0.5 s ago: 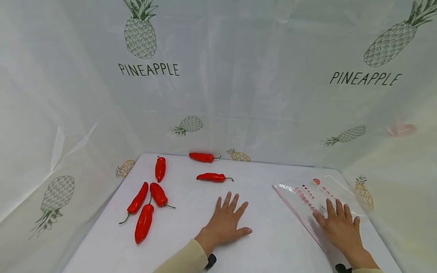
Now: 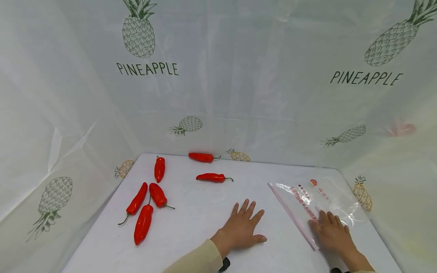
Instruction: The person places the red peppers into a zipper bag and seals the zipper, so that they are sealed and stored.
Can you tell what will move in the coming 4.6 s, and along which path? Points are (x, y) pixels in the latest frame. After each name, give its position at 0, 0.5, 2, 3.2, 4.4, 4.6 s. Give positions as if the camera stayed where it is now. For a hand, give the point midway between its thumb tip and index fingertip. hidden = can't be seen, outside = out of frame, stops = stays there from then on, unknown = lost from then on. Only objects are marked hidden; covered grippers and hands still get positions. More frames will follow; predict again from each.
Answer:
clear zipper bag: (317, 208) (291, 202) (273, 209) stops
left hand: (268, 228) (271, 231) (255, 260) (146, 207) (138, 223) (139, 224)
right hand: (321, 218) (288, 221) (241, 201) (244, 200) (246, 205) (246, 205)

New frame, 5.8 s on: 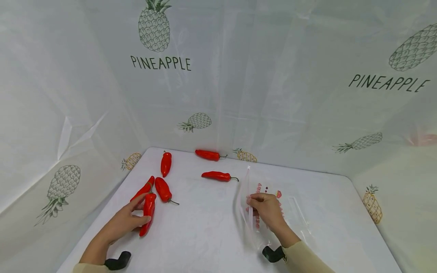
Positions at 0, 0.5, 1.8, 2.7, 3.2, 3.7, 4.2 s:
clear zipper bag: (273, 212) (273, 212) (273, 210) (267, 208) (264, 208) (266, 211) (261, 212)
large red pepper: (147, 214) (156, 204) (207, 200) (234, 204) (233, 203) (234, 208) (230, 215)
left hand: (149, 209) (151, 197) (206, 191) (236, 193) (235, 193) (237, 199) (234, 205)

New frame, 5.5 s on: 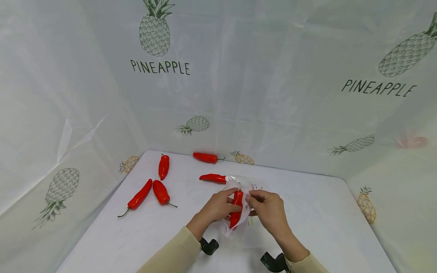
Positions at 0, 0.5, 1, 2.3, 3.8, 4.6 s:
large red pepper: (236, 209) (261, 223) (262, 223) (259, 222) (263, 223) (263, 223)
left hand: (241, 202) (242, 199) (238, 197) (228, 195) (136, 188) (143, 192)

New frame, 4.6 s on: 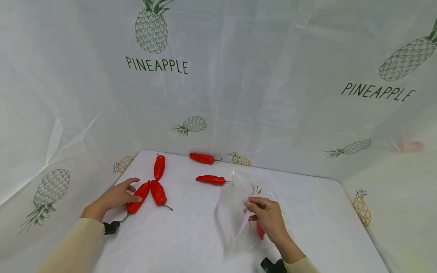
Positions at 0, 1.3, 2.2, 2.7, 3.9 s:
slender red pepper: (139, 197) (148, 182) (187, 191) (205, 202) (228, 205)
left hand: (137, 193) (146, 176) (186, 185) (205, 194) (230, 200)

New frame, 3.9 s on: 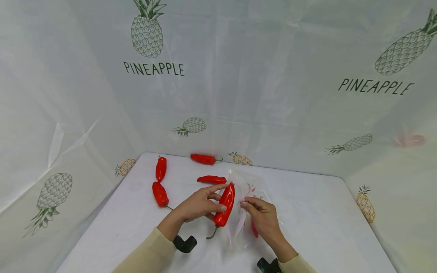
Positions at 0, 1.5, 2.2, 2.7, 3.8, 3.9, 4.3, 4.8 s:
slender red pepper: (225, 205) (228, 200) (232, 202) (237, 207) (246, 225) stops
left hand: (229, 199) (231, 195) (232, 196) (233, 197) (224, 191) (220, 189) (187, 181) (159, 181)
right hand: (242, 206) (242, 207) (249, 202) (251, 200) (247, 202) stops

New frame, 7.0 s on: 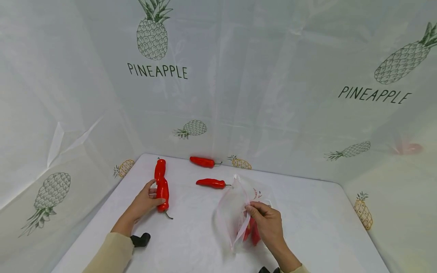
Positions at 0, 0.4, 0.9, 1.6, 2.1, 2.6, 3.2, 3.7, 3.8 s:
plump red pepper: (163, 195) (165, 191) (175, 184) (198, 189) (220, 204) (230, 208) (234, 202) stops
left hand: (158, 193) (162, 188) (173, 182) (197, 187) (221, 201) (232, 203) (235, 196) stops

